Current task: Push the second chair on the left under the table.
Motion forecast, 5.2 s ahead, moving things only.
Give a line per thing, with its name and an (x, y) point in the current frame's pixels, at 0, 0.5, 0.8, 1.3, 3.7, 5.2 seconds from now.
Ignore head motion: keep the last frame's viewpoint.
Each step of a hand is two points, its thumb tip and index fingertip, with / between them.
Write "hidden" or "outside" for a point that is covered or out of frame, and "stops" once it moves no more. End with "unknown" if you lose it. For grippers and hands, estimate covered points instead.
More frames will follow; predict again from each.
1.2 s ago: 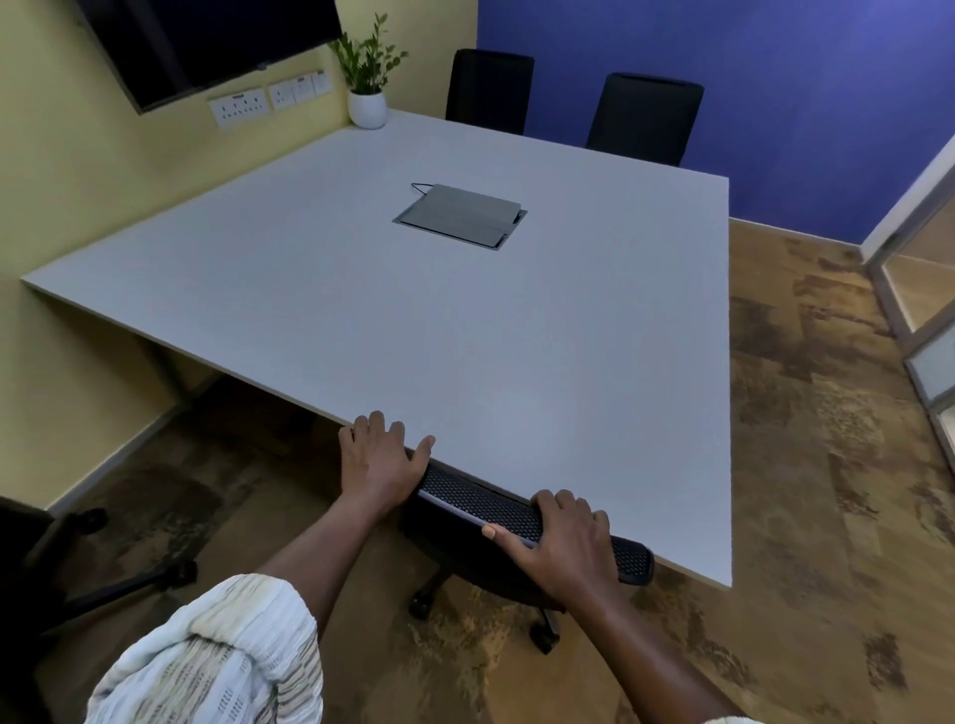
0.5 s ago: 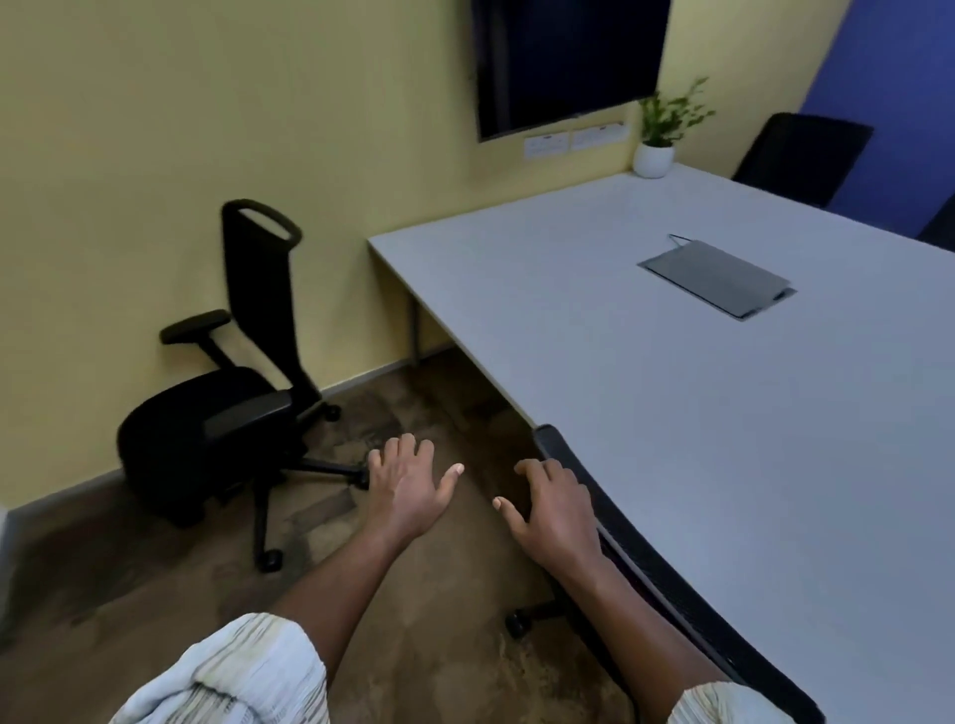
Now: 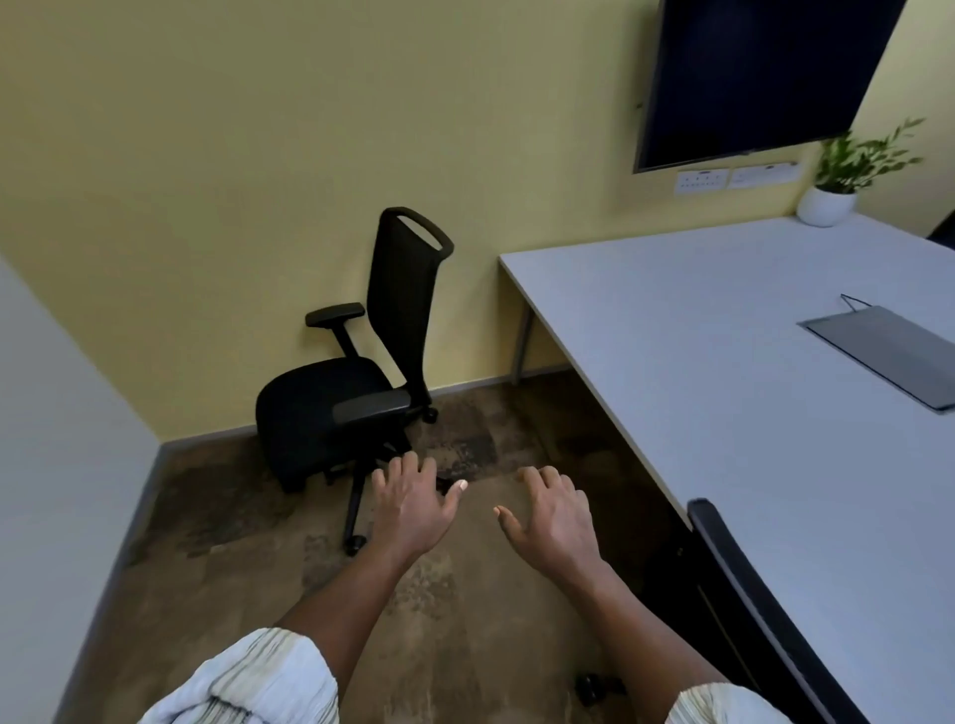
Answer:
black mesh-back office chair: (373, 381) (373, 381) (373, 381) (373, 381) (347, 403) (330, 400)
left hand: (459, 479)/(432, 475) (380, 434)/(359, 437) (371, 415)/(353, 419) (389, 355)/(373, 365) (269, 385)/(274, 372) (203, 309)/(183, 325)
right hand: (492, 504)/(517, 470) (406, 445)/(430, 421) (392, 398)/(411, 375) (398, 303)/(408, 285) (353, 282)/(378, 292) (319, 341)/(328, 325)

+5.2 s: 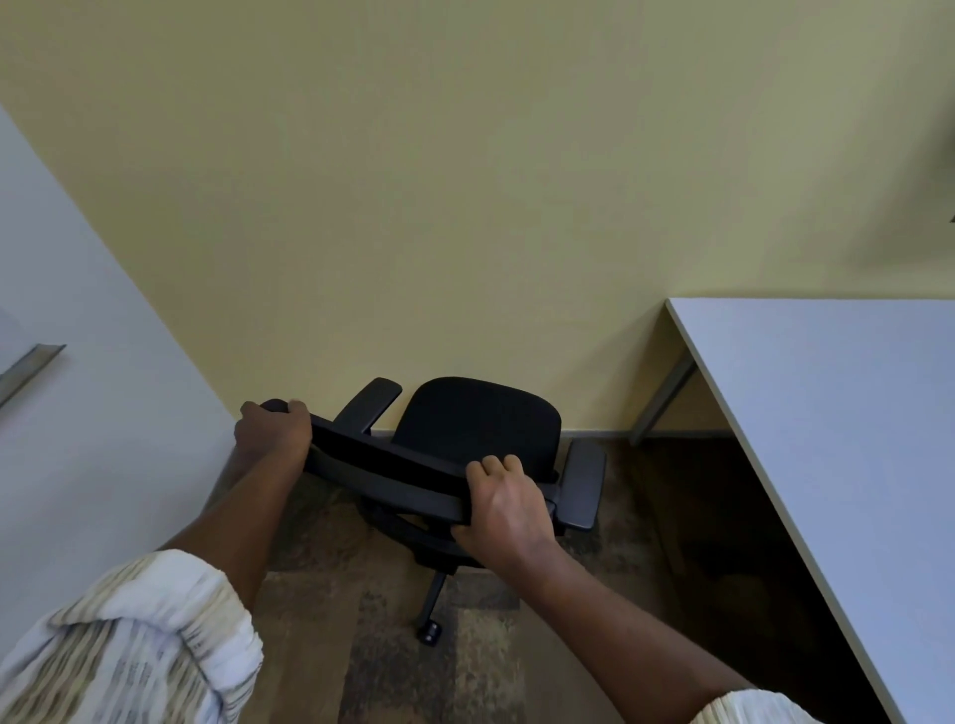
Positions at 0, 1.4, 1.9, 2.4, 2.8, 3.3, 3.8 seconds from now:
black mesh-back office chair: (433, 478) (662, 535) (735, 538) (742, 497) (756, 458) (787, 460) (810, 483)
left hand: (294, 404)/(265, 419) (533, 392)/(508, 399) (635, 393)/(598, 379) (684, 379)/(649, 343) (718, 366)/(690, 328) (759, 364)/(742, 336) (819, 417)/(787, 400)
right hand: (451, 520)/(470, 489) (653, 594)/(687, 563) (729, 590)/(773, 565) (719, 522)/(768, 506) (738, 488)/(785, 481) (780, 484)/(824, 482) (815, 469)/(850, 490)

